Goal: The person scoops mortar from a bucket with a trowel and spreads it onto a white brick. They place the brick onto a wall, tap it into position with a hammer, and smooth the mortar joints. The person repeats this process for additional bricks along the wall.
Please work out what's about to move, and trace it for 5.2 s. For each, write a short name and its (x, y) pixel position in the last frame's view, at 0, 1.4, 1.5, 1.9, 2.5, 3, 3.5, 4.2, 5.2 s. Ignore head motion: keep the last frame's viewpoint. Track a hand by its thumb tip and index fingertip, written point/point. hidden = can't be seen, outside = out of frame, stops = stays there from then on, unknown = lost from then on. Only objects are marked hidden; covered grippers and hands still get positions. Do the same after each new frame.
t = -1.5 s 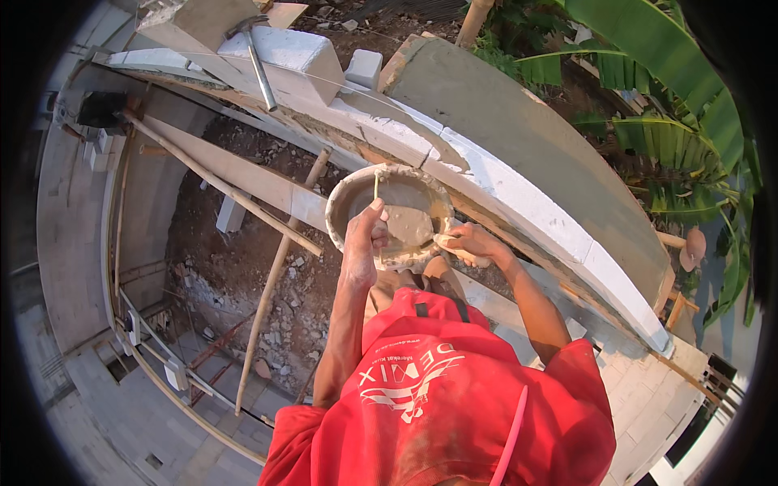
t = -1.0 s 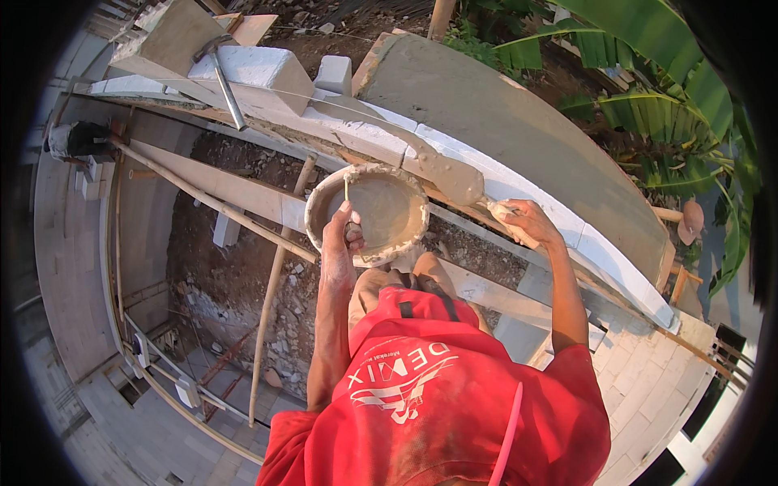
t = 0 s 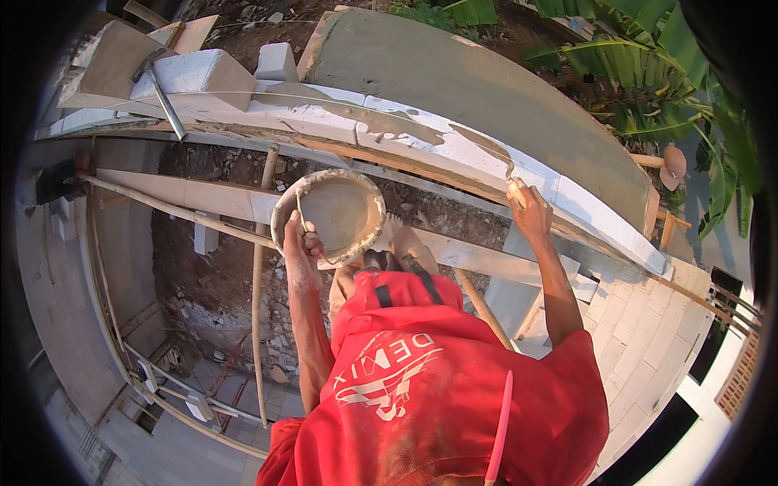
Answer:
mortar bucket: (331, 217) (399, 211) (405, 209) (406, 206) (358, 225) (306, 236) (297, 234) (354, 224) (344, 228)
trowel: (502, 160) (435, 214) (440, 206) (504, 159) (365, 116) (319, 99) (356, 112) (523, 179) (380, 226)
left hand: (289, 213)/(311, 225) (365, 191)/(382, 213) (367, 188)/(383, 211) (363, 188)/(380, 211) (328, 214)/(340, 218) (286, 230)/(304, 241) (276, 234)/(290, 237) (307, 216)/(327, 232) (309, 224)/(329, 230)
right hand: (511, 197)/(515, 179) (457, 228)/(453, 212) (473, 223)/(470, 209) (520, 189)/(524, 176) (377, 136)/(377, 116) (331, 118)/(332, 103) (375, 135)/(376, 114) (527, 213)/(535, 198) (406, 240)/(409, 232)

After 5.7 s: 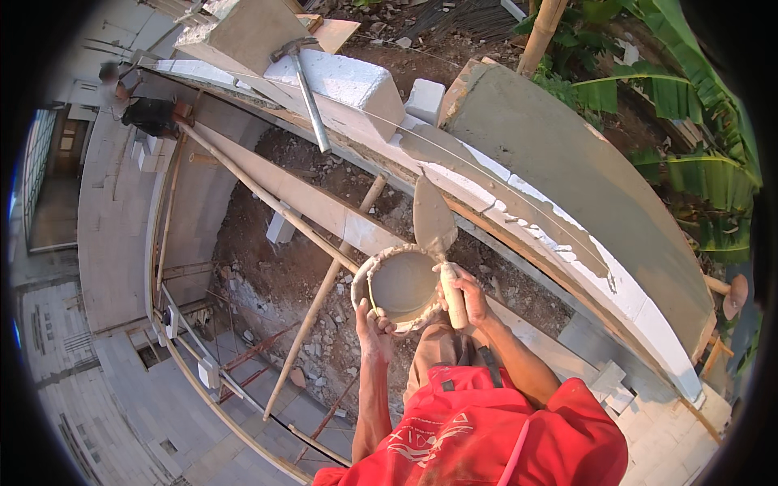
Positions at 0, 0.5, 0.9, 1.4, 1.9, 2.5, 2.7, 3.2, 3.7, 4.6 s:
mortar bucket: (400, 287) (374, 304) (364, 321) (381, 287) (389, 257) (388, 258) (388, 258) (402, 262) hidden hidden
trowel: (439, 243) (356, 153) (375, 147) (412, 306) (403, 262) (400, 269) (399, 269) hidden hidden hidden
left hand: (360, 300)/(380, 314) (335, 329)/(355, 340) (338, 341)/(359, 349) (355, 307)/(371, 309) (370, 260)/(377, 267) (376, 265)/(376, 274) (379, 266)/(375, 273) (420, 258)/(415, 259) (567, 292)/(558, 285) (646, 380)/(642, 375)
right hand: (452, 280)/(436, 269) (312, 175)/(335, 168) (331, 158)/(359, 162) (403, 316)/(414, 301) (493, 313)/(501, 309) (511, 401)/(509, 403) (504, 399)/(503, 398) (501, 394)/(503, 393) (547, 437)/(546, 441) (557, 442)/(550, 440)

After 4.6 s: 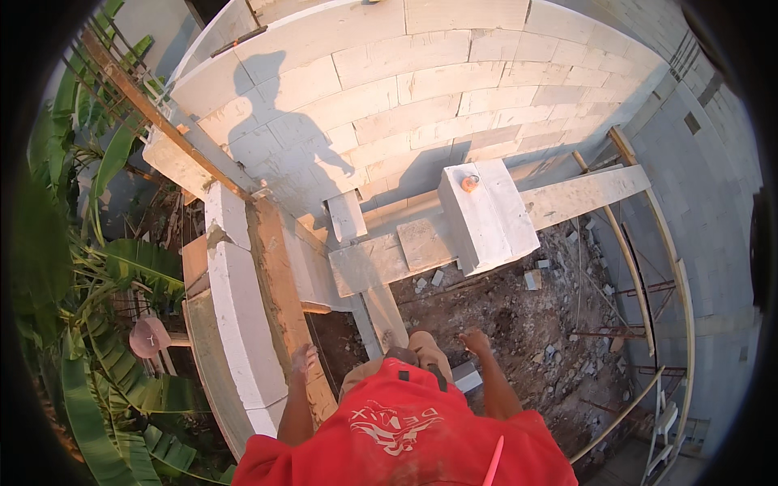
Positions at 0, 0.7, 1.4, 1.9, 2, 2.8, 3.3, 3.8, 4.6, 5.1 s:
orange tape measure with strap: (469, 183) (468, 186) (374, 224) (438, 234) (431, 228) stops
left hand: (307, 345)/(311, 345) (369, 284)/(370, 292) (388, 302)/(390, 307) (354, 268)/(355, 274) (347, 259)/(346, 265) (329, 220)/(334, 222) (327, 220)/(333, 225) (339, 252)/(335, 247) (340, 237)/(340, 237) (349, 252)/(344, 251)
right hand: (459, 336)/(465, 337) (465, 201)/(472, 185) (380, 235)/(376, 226) (440, 243)/(442, 232) (432, 236)/(435, 224) (364, 209)/(360, 213) stops

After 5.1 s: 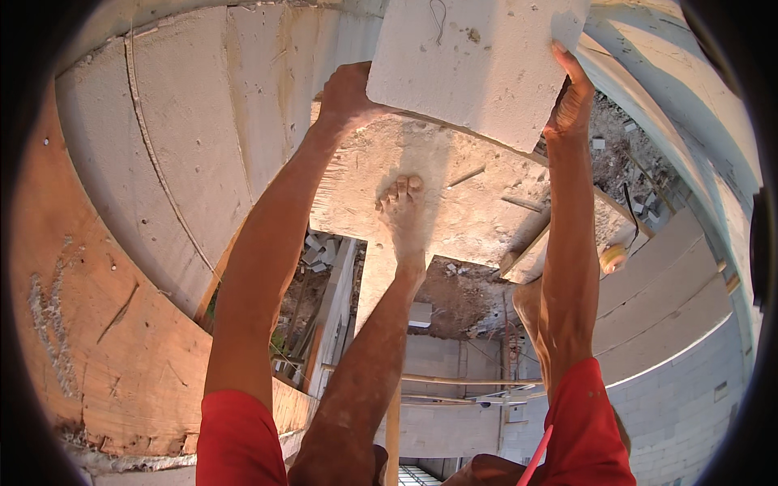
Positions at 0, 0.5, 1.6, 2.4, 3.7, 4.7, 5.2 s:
large white brick: (474, 52) (455, 44) hidden hidden outside outside outside
left hand: (399, 106)/(384, 79) outside (367, 335)/(377, 237) outside/(520, 449) outside outside outside/(359, 483)
right hand: (557, 52)/(542, 34) (533, 71)/(525, 51) (591, 333)/(554, 295) (708, 349)/(663, 272) outside outside outside

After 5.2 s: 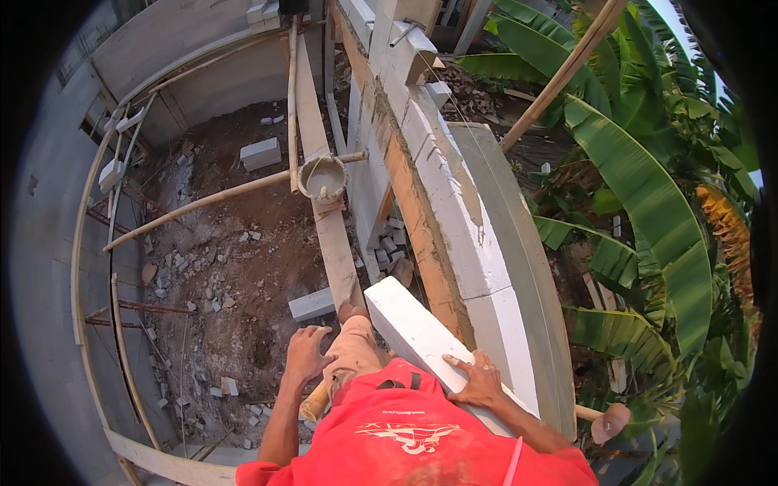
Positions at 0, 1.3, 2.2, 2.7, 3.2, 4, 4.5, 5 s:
large white brick: (438, 355) (515, 95) (454, 115) (448, 113) (448, 110) (464, 144) (459, 153) (455, 150)
left hand: (335, 357)/(330, 330) (477, 46)/(532, 54) (430, 83)/(468, 89) (424, 86)/(461, 94) (435, 76)/(458, 77) (426, 66)/(437, 65) (420, 61)/(432, 62) (418, 59)/(428, 61)
right hand: (449, 397)/(448, 359) (540, 128)/(544, 92) (469, 142)/(477, 123) (462, 134)/(468, 117) (462, 138)/(466, 116) (496, 240)/(498, 242) (499, 232)/(502, 234) (496, 227)/(497, 221)

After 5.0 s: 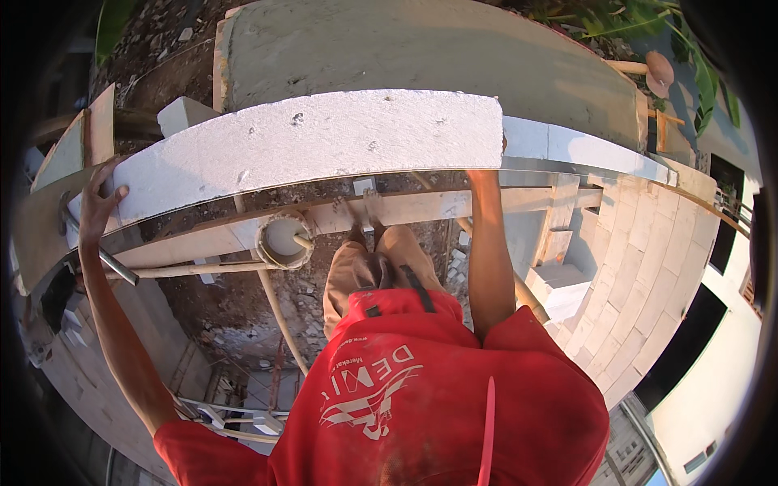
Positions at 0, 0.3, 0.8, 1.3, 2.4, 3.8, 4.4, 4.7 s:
large white brick: (340, 136) (341, 138) (350, 136) (350, 135) (275, 145) stops
metal-handled hammer: (97, 252) (97, 252) (97, 252) (97, 252) (98, 220) (241, 237) (158, 215) (251, 245)
left hand: (125, 190)/(120, 160) (123, 192)/(116, 163) (122, 192)/(116, 163) (126, 189)/(120, 159) (111, 199)/(121, 208) (132, 183)/(109, 169) (148, 171)/(115, 143) (139, 180)/(107, 152)
right hand: (490, 118)/(475, 105) (487, 115)/(472, 103) (509, 92)/(470, 70) (516, 93)/(479, 74) (449, 215)/(438, 206) (257, 233)/(266, 198) (183, 203)/(188, 174) (276, 270)/(287, 244)

